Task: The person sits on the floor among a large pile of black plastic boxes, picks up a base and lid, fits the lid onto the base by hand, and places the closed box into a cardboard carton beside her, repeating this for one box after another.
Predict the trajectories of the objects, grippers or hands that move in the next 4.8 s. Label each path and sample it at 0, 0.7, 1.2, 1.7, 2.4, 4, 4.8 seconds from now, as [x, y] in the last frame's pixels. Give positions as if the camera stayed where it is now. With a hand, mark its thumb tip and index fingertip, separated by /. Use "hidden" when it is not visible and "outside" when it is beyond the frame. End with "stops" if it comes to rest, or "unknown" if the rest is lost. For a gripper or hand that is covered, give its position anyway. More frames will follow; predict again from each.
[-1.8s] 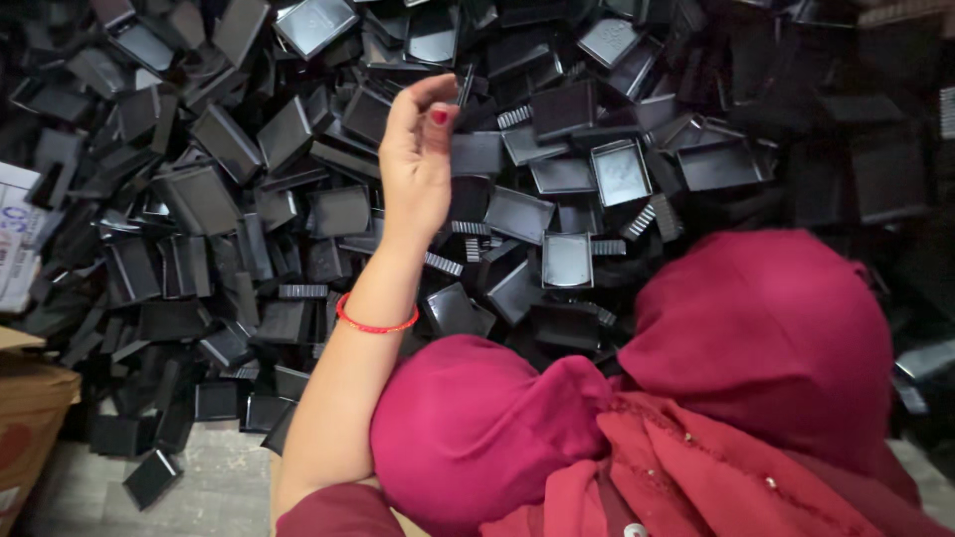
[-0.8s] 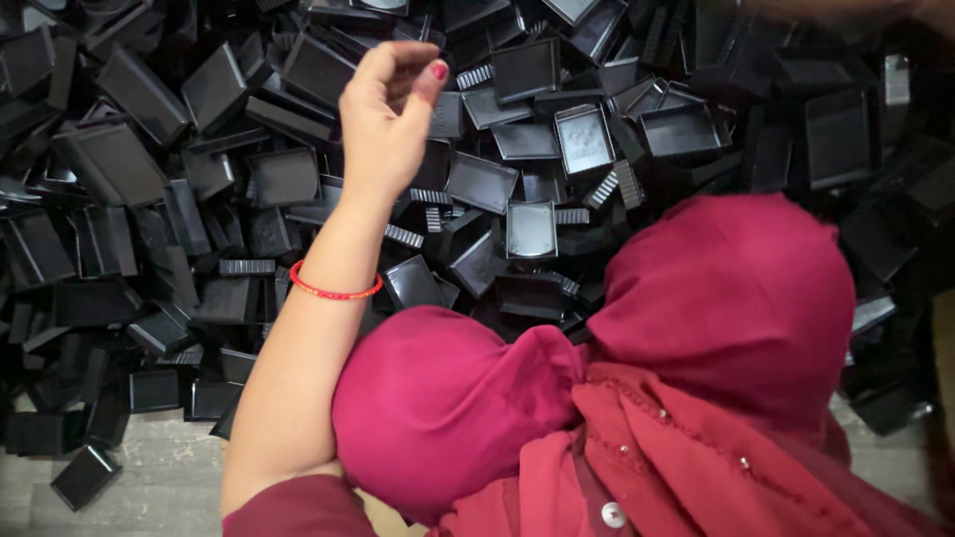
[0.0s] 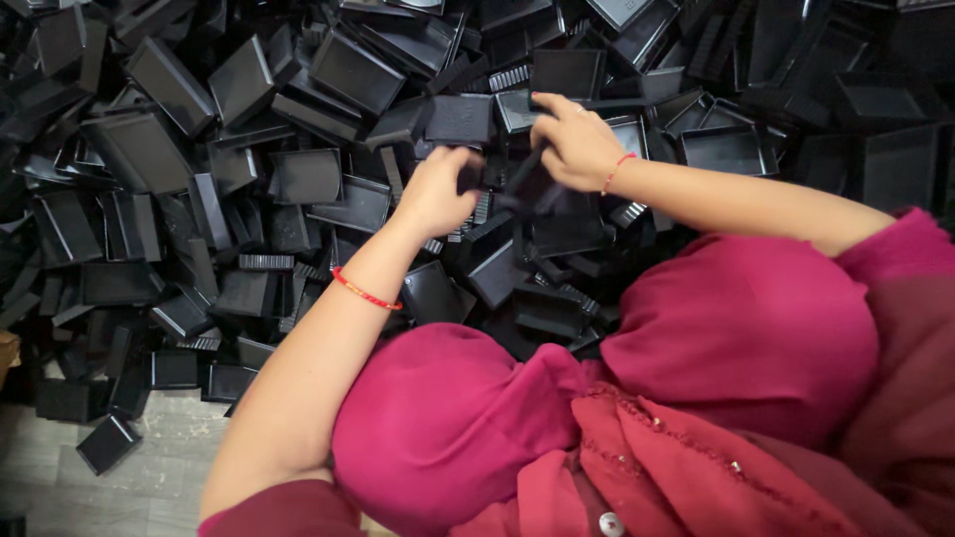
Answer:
black plastic box lid: [531, 182] [541, 106] [509, 109] [505, 87] [494, 110] hidden hidden
ribbed black box base: [472, 176] [445, 164] [473, 104] [471, 89] [490, 93] hidden hidden
left hand: [476, 195]/[478, 162] [441, 150]/[427, 144] [465, 110]/[469, 53] [498, 128]/[468, 63] [485, 106]/[438, 59] [539, 52]/[513, 8] [511, 71]/[471, 30]
right hand: [549, 155]/[540, 144] [552, 114]/[537, 94] [525, 154]/[498, 79] [527, 123]/[496, 59] [523, 147]/[508, 77] [649, 68]/[661, 22] [580, 14]/outside

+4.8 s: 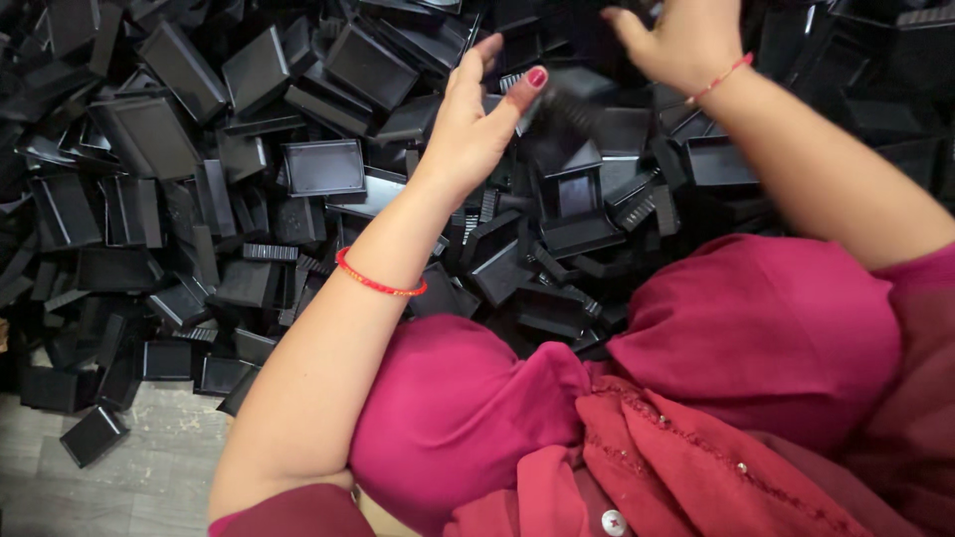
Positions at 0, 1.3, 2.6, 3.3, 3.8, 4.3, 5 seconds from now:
ribbed black box base: [567, 112] [496, 98] [578, 51] hidden hidden hidden hidden
black plastic box lid: hidden [561, 45] [591, 94] hidden hidden hidden hidden
ribbed black box base: hidden hidden hidden [585, 123] [576, 95] [502, 69] [479, 132]
left hand: [534, 77]/[495, 34] [504, 85]/[460, 35] [529, 54]/[520, 24] [447, 18]/[480, 4] [463, 50]/[482, 46] [535, 75]/[452, 27] [480, 93]/[428, 63]
right hand: [601, 25]/[623, 7] [569, 87]/[548, 22] [652, 113]/[622, 17] unknown

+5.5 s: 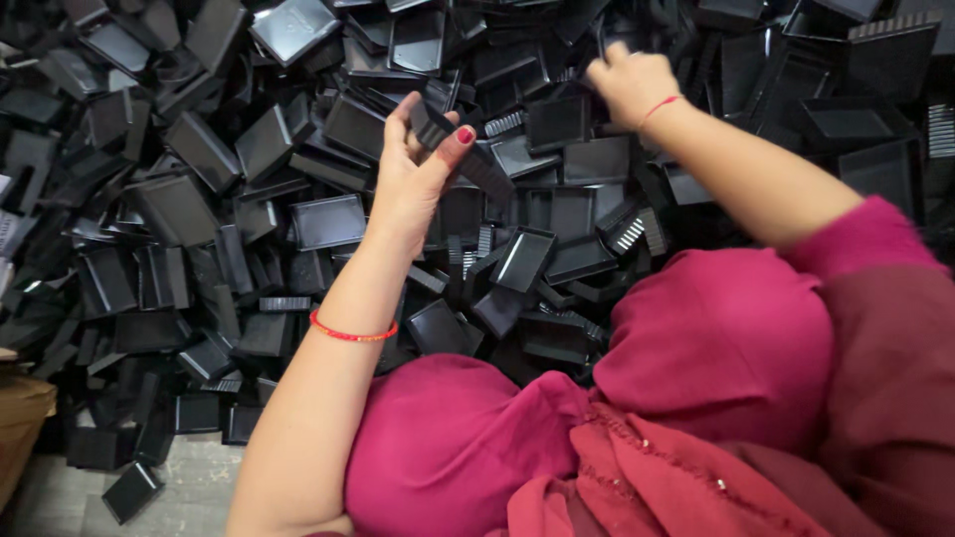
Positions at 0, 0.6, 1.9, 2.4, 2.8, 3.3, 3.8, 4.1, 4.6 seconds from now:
ribbed black box base: [463, 154] [450, 150] [478, 142] hidden hidden hidden hidden [624, 132] [907, 186]
black plastic box lid: [619, 42] [488, 115] [489, 170] hidden hidden hidden hidden [592, 162] [843, 185]
left hand: [465, 137]/[420, 93] [479, 146]/[440, 65] [448, 113]/[426, 89] [370, 106]/[420, 62] [361, 102]/[402, 83] [343, 107]/[365, 100] [438, 85]/[453, 73] [564, 102]/[551, 81] [516, 129]/[521, 104]
right hand: [603, 100]/[592, 71] [510, 185]/[503, 104] [519, 191]/[490, 109] unknown

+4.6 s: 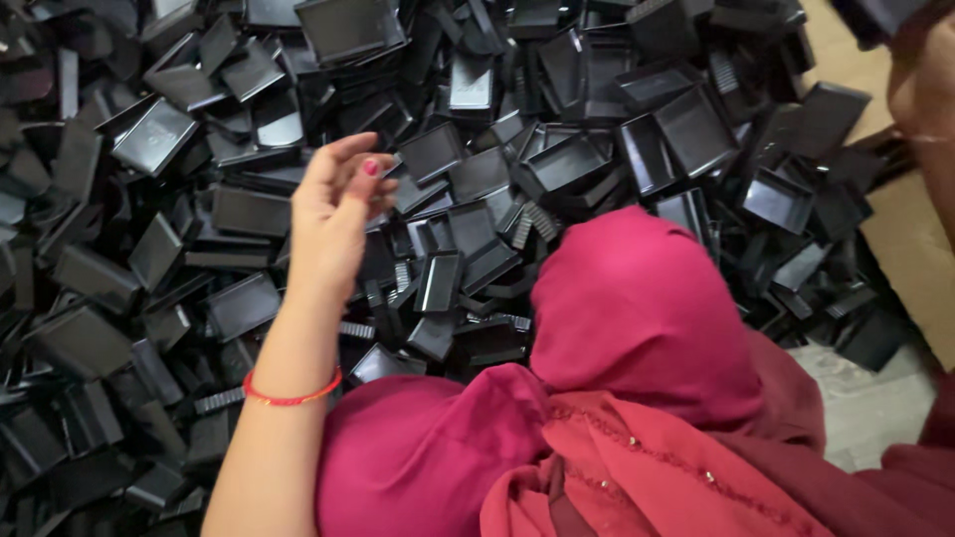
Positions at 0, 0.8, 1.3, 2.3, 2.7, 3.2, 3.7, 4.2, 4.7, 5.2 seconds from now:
ribbed black box base: [652, 113] [925, 88] hidden hidden hidden hidden hidden hidden hidden hidden
black plastic box lid: [658, 126] [929, 73] hidden hidden hidden hidden hidden hidden hidden hidden
ribbed black box base: hidden hidden hidden [406, 89] [267, 207] [297, 196] [316, 172] [318, 167] [311, 157] [527, 123]
black plastic box lid: hidden hidden hidden hidden hidden [454, 55] [321, 149] [325, 143] [321, 176] [530, 117]
left hand: [366, 162]/[368, 140] [259, 160]/[267, 152] [252, 168]/[259, 160] [340, 178]/[306, 153] [223, 201]/[294, 175] [275, 172]/[264, 164] [319, 164]/[269, 127] [345, 169]/[268, 117] [280, 166]/[246, 137] [292, 165]/[292, 140]

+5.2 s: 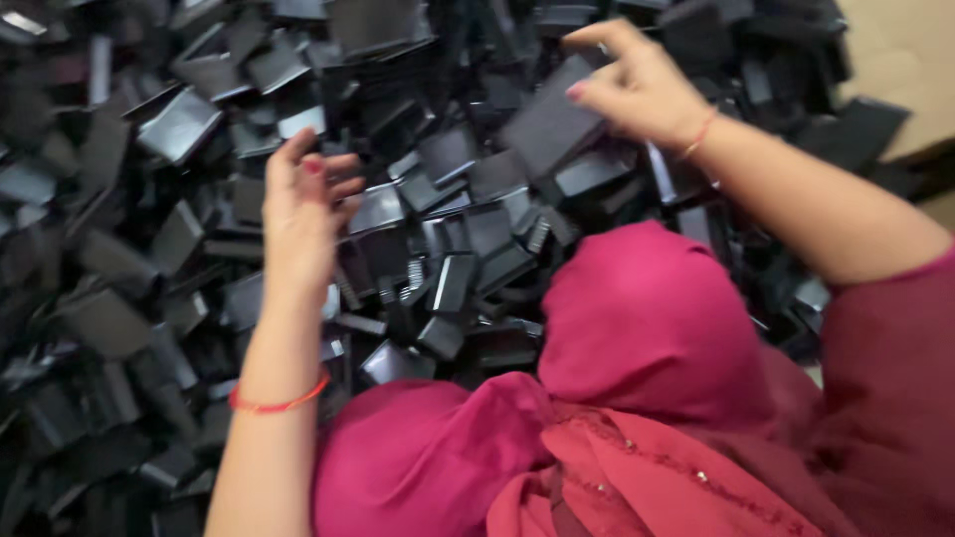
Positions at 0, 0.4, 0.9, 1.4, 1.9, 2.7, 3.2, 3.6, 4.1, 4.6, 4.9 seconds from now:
ribbed black box base: [552, 125] outside outside outside [949, 64] [926, 48] [790, 16] [517, 175] [528, 284] [464, 224] [323, 290]
black plastic box lid: [555, 119] outside outside outside [952, 51] [929, 32] [795, 9] [520, 206] [528, 287] [475, 248] [330, 296]
left hand: [314, 161]/[315, 135] [282, 170]/[298, 155] [287, 164]/[305, 148] [281, 167]/[299, 154] [283, 168]/[301, 155] [279, 169]/[299, 154] [297, 169]/[313, 155] [307, 167]/[323, 153] [290, 190]/[307, 173] [362, 242]/[352, 184] [302, 316]/[269, 263]
right hand: [587, 96]/[581, 46] outside outside outside outside outside [809, 45]/outside [579, 218]/[551, 162] [544, 265]/[503, 225] [509, 241]/[503, 195] [411, 262]/[351, 210]

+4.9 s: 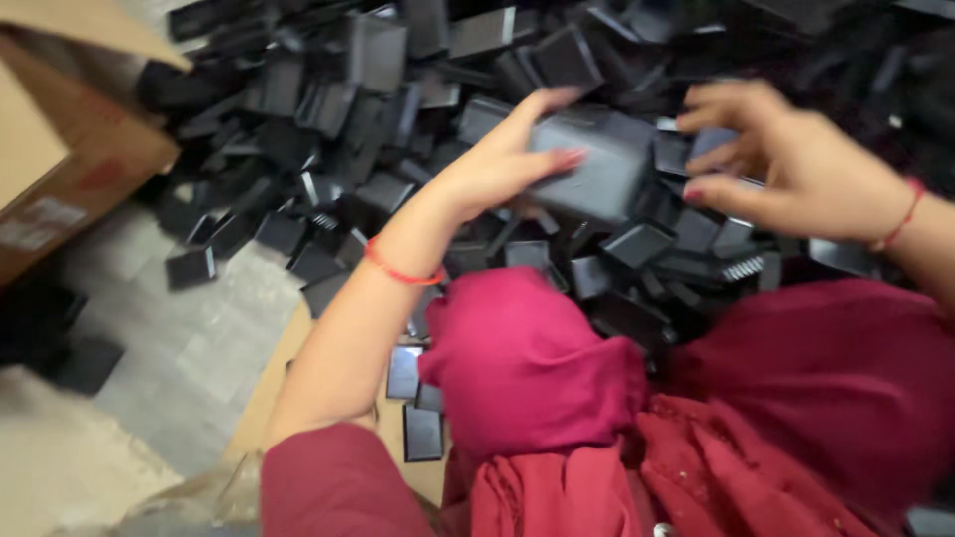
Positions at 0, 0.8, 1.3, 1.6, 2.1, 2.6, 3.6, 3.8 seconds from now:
black plastic box base: hidden hidden hidden hidden [539, 149] [590, 134] [624, 94] [628, 78]
black plastic box lid: hidden hidden hidden [583, 139] [666, 208] [667, 69] [695, 67] [679, 90]
left hand: [564, 165]/[565, 109] [318, 197]/[310, 185] [512, 173]/[510, 135] [513, 187]/[521, 163] [565, 193]/[555, 163] [573, 87]/[554, 80] [638, 105]/[615, 50] [644, 109]/[620, 52]
right hand: [703, 195]/[695, 118] [665, 250]/[639, 207] [560, 160]/[540, 104] [628, 159]/[589, 134] [674, 234]/[651, 189] [706, 103]/[692, 78] [705, 130]/[707, 58] [712, 126]/[708, 57]

